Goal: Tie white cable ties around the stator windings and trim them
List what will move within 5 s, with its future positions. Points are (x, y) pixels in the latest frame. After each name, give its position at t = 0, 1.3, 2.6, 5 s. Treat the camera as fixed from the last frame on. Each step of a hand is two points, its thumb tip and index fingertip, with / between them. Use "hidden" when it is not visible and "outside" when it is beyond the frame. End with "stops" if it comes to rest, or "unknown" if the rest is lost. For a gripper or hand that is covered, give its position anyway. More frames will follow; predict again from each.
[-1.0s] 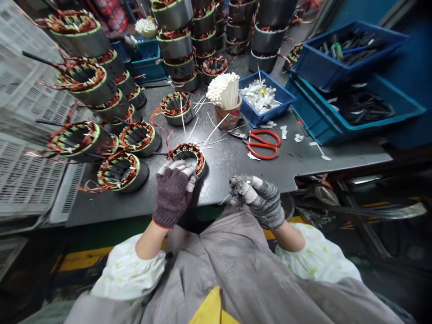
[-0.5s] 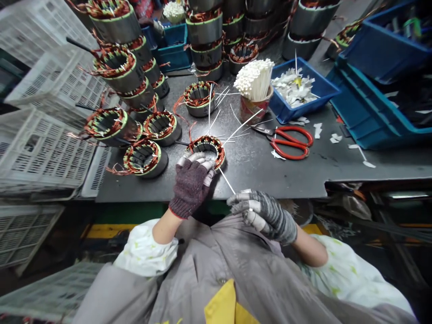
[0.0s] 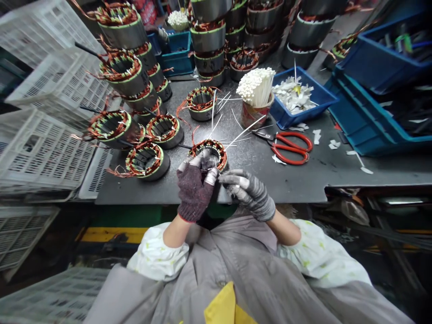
copper-wound stator: (209, 158) (207, 158) (217, 160) (216, 164)
red-handled scissors: (284, 146) (284, 146) (296, 152) (264, 167)
white cable tie: (220, 176) (227, 183) (259, 162) hidden
left hand: (212, 168)/(208, 155) (216, 174)/(218, 167) (214, 173)/(215, 168) (214, 180)/(214, 166)
right hand: (227, 185)/(216, 181) (222, 173)/(225, 177) (280, 160)/(285, 152) (256, 171)/(271, 166)

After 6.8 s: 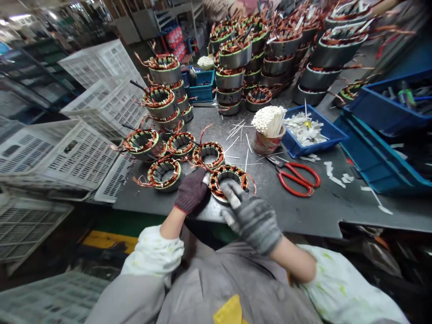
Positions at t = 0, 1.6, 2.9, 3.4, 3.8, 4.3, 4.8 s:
white cable tie: hidden hidden hidden (244, 208) (237, 199) (238, 195) (252, 209)
left hand: (205, 176)/(207, 174) (226, 201)/(224, 181) (228, 196)/(230, 187) (227, 197)/(230, 188) (228, 189)/(228, 180) (232, 199)/(235, 189) (233, 197)/(235, 190)

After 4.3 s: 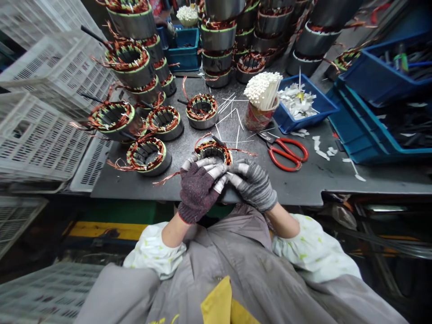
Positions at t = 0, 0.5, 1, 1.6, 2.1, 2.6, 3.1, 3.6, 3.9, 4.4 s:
copper-wound stator: (213, 158) (213, 159) (219, 166) (222, 168) (213, 168) (213, 169) (213, 162) stops
white cable tie: (228, 174) (243, 186) (233, 182) (235, 156) hidden hidden hidden hidden hidden hidden
white cable tie: hidden hidden hidden hidden hidden hidden (234, 189) (226, 182) (222, 171) (228, 176)
left hand: (222, 178)/(225, 168) (224, 176)/(226, 168) (224, 182)/(224, 177) (220, 185)/(217, 182) (216, 185)/(222, 180) (216, 184)/(223, 177) (218, 178)/(220, 173) (219, 173)/(211, 154) (218, 172)/(207, 152) (221, 174)/(224, 167)

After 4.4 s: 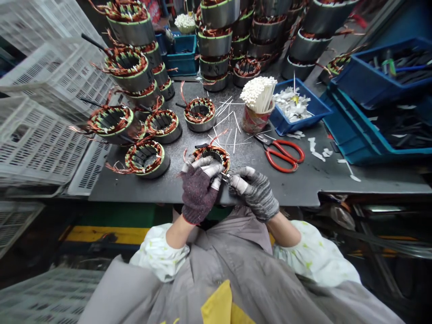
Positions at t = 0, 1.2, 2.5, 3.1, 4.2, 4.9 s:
white cable tie: (225, 177) (230, 177) (242, 148) hidden hidden hidden
left hand: (218, 176)/(221, 169) (222, 178)/(223, 170) (208, 190)/(218, 185) (214, 190)/(221, 182) (216, 181)/(218, 171) (216, 177)/(215, 165)
right hand: (228, 177)/(228, 177) (242, 162)/(245, 166) (223, 171)/(220, 176) (255, 94)/(254, 91) (241, 201)/(230, 203) (239, 201)/(227, 201)

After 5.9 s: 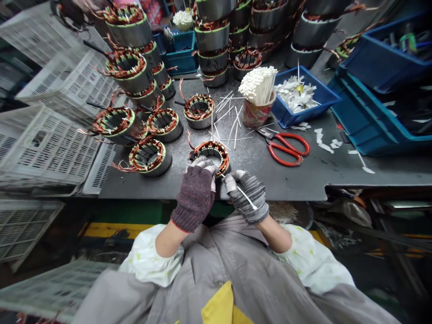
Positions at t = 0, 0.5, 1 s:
white cable tie: (244, 195) (234, 191) (224, 179)
left hand: (211, 178)/(216, 167) (213, 177)/(216, 166) (215, 170)/(216, 166)
right hand: (226, 175)/(224, 179) (222, 177)/(221, 180) (234, 190)/(224, 186)

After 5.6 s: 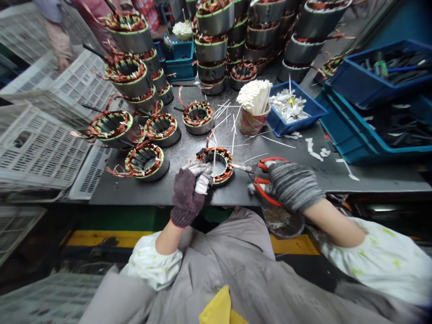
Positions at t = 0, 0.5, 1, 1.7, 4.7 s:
copper-wound stator: (198, 118) (198, 118) (198, 118) (195, 102) (185, 59)
copper-wound stator: (215, 167) (217, 165) (200, 149) (188, 132) (188, 132)
red-handled scissors: (260, 177) (261, 177) (279, 153) (279, 154) (285, 136)
cup of white cable ties: (254, 107) (254, 107) (254, 107) (254, 107) (269, 88)
copper-wound stator: (244, 76) (244, 76) (244, 76) (244, 76) (218, 65)
left hand: (205, 175)/(209, 171) (206, 178)/(210, 168) (209, 161)/(206, 148) (191, 117)/(196, 106) (224, 83)/(223, 74)
right hand: (248, 185)/(259, 170) (254, 180)/(266, 172) (276, 162)/(278, 156) (267, 163)/(270, 154) (267, 106)/(265, 111)

